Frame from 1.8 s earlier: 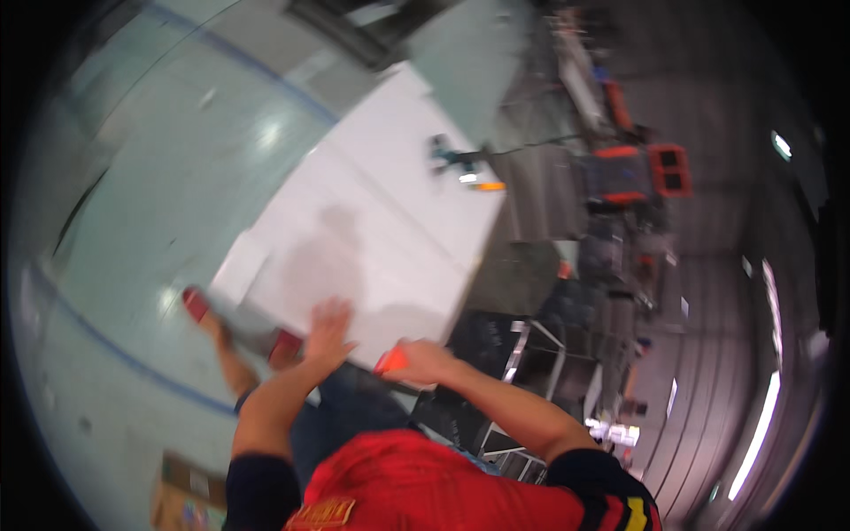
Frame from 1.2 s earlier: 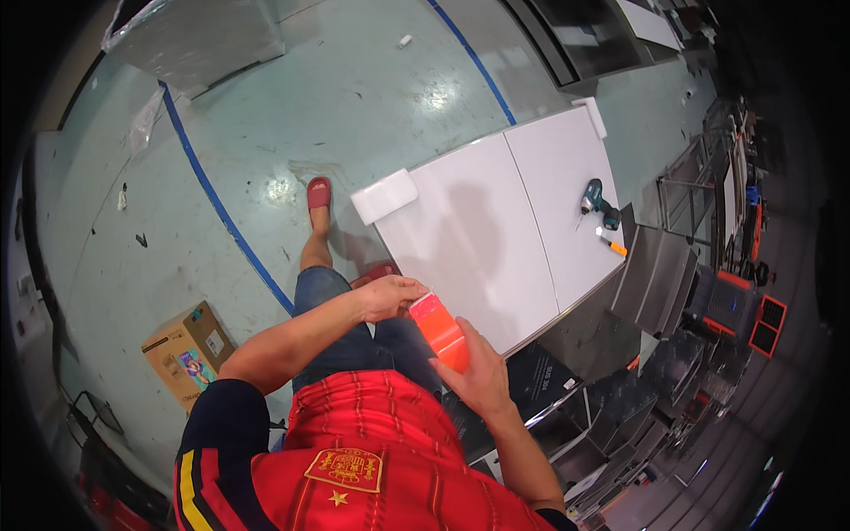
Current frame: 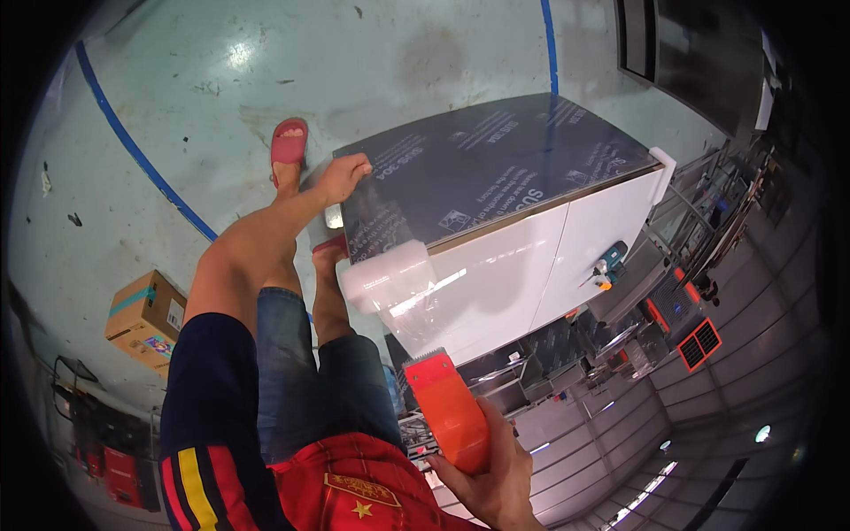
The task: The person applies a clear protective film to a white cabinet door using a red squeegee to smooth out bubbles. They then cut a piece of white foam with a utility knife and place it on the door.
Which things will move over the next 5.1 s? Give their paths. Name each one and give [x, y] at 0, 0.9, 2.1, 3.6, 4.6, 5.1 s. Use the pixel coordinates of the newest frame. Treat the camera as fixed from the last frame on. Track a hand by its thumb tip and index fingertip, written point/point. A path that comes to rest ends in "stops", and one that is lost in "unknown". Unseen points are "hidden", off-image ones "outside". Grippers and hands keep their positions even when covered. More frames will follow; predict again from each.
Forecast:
orange tape dispenser: [449, 412] [442, 386] [441, 353] [431, 406] [400, 424] [345, 439]
left hand: [367, 165]/[364, 169] [404, 187]/[384, 171] [430, 319]/[455, 299] [431, 301]/[458, 266] [350, 216]/[369, 224] [349, 329]/[321, 335]
right hand: [433, 461]/[482, 400] [430, 419]/[471, 377] [432, 364]/[454, 355] [431, 411]/[439, 399] [398, 433]/[415, 416] [319, 456]/[361, 435]

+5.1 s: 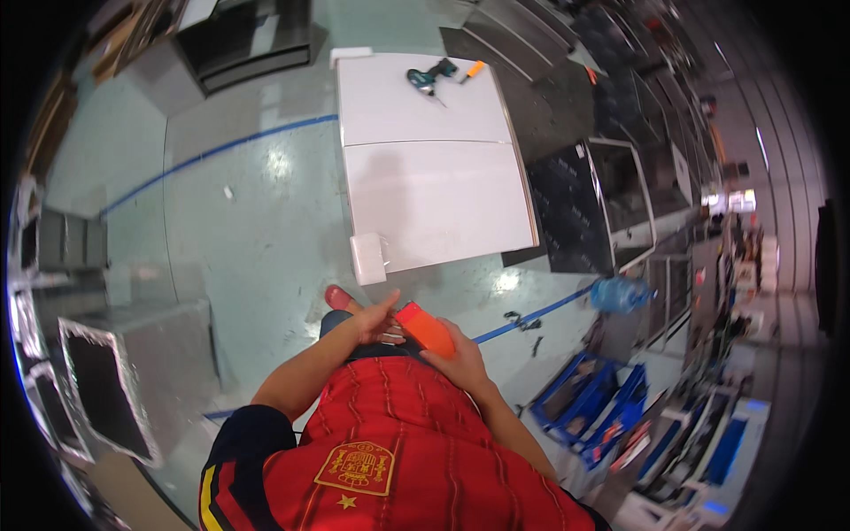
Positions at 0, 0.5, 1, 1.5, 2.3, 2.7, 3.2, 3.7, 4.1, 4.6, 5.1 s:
orange tape dispenser: [425, 329] [399, 389] [373, 368] [377, 335] [369, 320] [374, 354] [365, 288] [361, 286] [387, 350] [376, 356] hidden
left hand: [398, 296]/[406, 316] [372, 345]/[371, 353] [356, 322]/[354, 330] [356, 192]/[349, 190] [373, 210]/[377, 180] [362, 192]/[359, 164] [341, 253]/[358, 262] [358, 265]/[367, 264] [353, 266]/[363, 279] [248, 310]/[258, 315] [225, 235]/[235, 246]
right hand: [423, 354]/[440, 319] [387, 410]/[415, 378] [362, 390]/[390, 362] [365, 356]/[394, 334] [361, 342]/[386, 324] [366, 372]/[387, 352] [355, 301]/[371, 295] [353, 295]/[373, 281] [378, 358]/[391, 347] [369, 371]/[387, 353] [365, 352]/[372, 359]

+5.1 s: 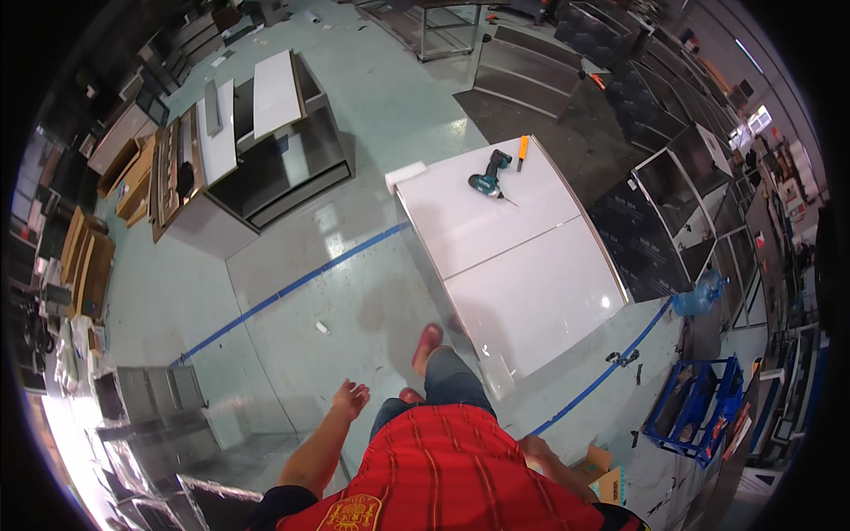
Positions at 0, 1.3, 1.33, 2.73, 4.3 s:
orange tape dispenser: hidden [318, 420] [322, 413] [375, 282] [314, 198]
white foam corner protector: [405, 174] [394, 194] [397, 192] [397, 219] [405, 190]
left hand: [343, 379]/[354, 384] [392, 203]/[403, 197] [394, 203]/[405, 195] [395, 205]/[389, 207] [340, 221]/[337, 224]
right hand: [508, 449]/[514, 451] [313, 394]/[325, 429] [314, 390]/[325, 425] [358, 274]/[384, 299] [296, 197]/[326, 213]

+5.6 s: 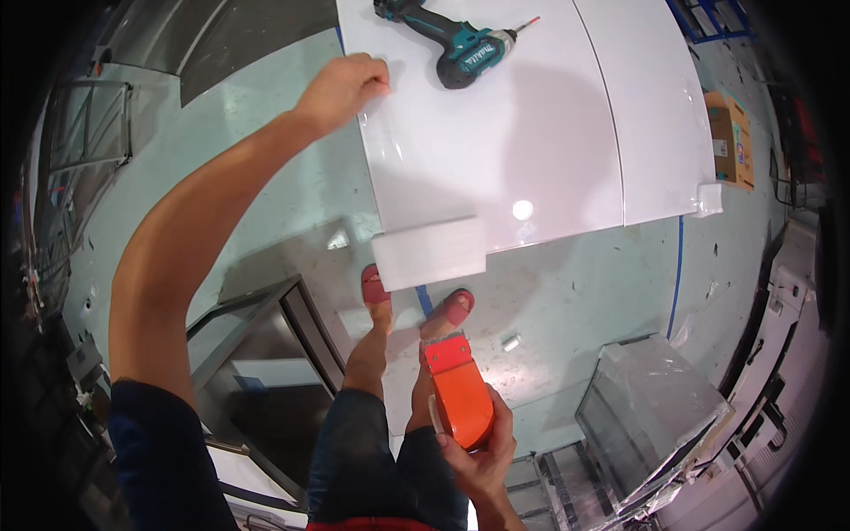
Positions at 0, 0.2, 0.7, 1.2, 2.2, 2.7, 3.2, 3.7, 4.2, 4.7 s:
orange tape dispenser: [458, 390] [449, 381] [441, 369] [427, 362] [417, 273] [431, 298] [451, 391] [468, 387] [468, 382] [461, 369]
left hand: [382, 89]/[379, 85] [381, 93]/[380, 76] [433, 147]/[450, 100] [376, 246]/[377, 263] [351, 210]/[399, 210] [369, 185]/[400, 200] [436, 325]/[441, 346] [425, 246]/[421, 248] [413, 89]/[408, 84] [449, 151]/[422, 86]
right hand: [432, 434]/[485, 385] [428, 421]/[477, 377] [420, 411]/[464, 369] [408, 405]/[455, 359] [405, 294]/[435, 274] [420, 311]/[448, 287] [444, 426]/[477, 386] [455, 430]/[497, 386] [449, 419]/[494, 379] [443, 405]/[488, 367]

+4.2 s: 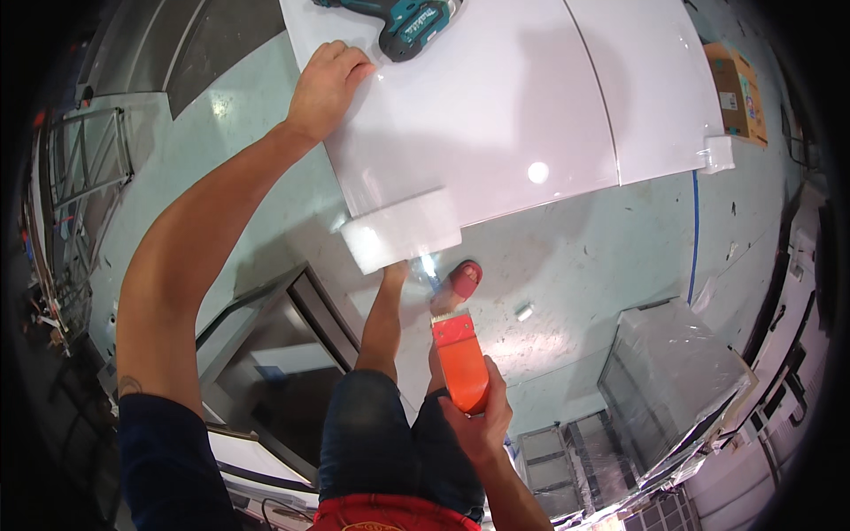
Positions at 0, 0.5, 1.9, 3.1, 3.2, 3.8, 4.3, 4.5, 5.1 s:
orange tape dispenser: [461, 361] [455, 347] hidden [457, 375] [456, 377] [475, 358] [471, 366] [472, 354] [461, 337]
left hand: [369, 69]/[364, 64] [417, 125]/[378, 64] [371, 211]/[393, 200] [437, 308]/[445, 321] [432, 312]/[439, 321] [413, 180]/[413, 184] [391, 65]/[385, 63] [388, 70]/[382, 68] [429, 147]/[405, 81]
right hand: [443, 399]/[487, 357] [438, 385]/[482, 344] [445, 239]/[457, 222] [448, 413]/[485, 364] [447, 414]/[486, 365] [455, 404]/[506, 355] [450, 405]/[498, 363] [456, 392]/[501, 350] [451, 369]/[488, 336]

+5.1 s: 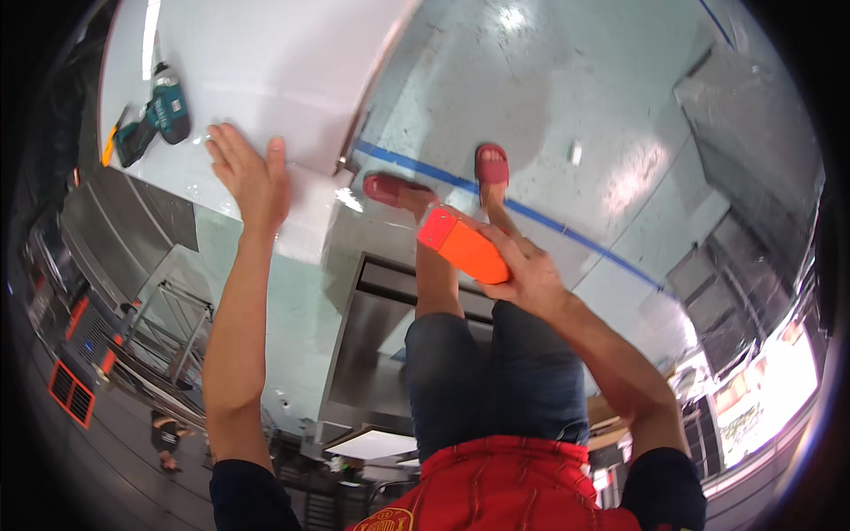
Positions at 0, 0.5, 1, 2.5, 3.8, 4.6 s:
orange tape dispenser: [464, 246] [397, 168] [392, 161] [398, 278] [262, 320] [357, 84]
left hand: [280, 138]/[222, 126] [297, 237]/[298, 217] [315, 204]/[336, 169] [400, 231]/[413, 223] [347, 148]/[357, 148] [286, 201]/[329, 174]
right hand: [481, 280]/[486, 227] [406, 196]/[417, 159] [383, 180]/[401, 151] [450, 320]/[365, 254] [301, 392]/[215, 297] [419, 68]/[306, 61]

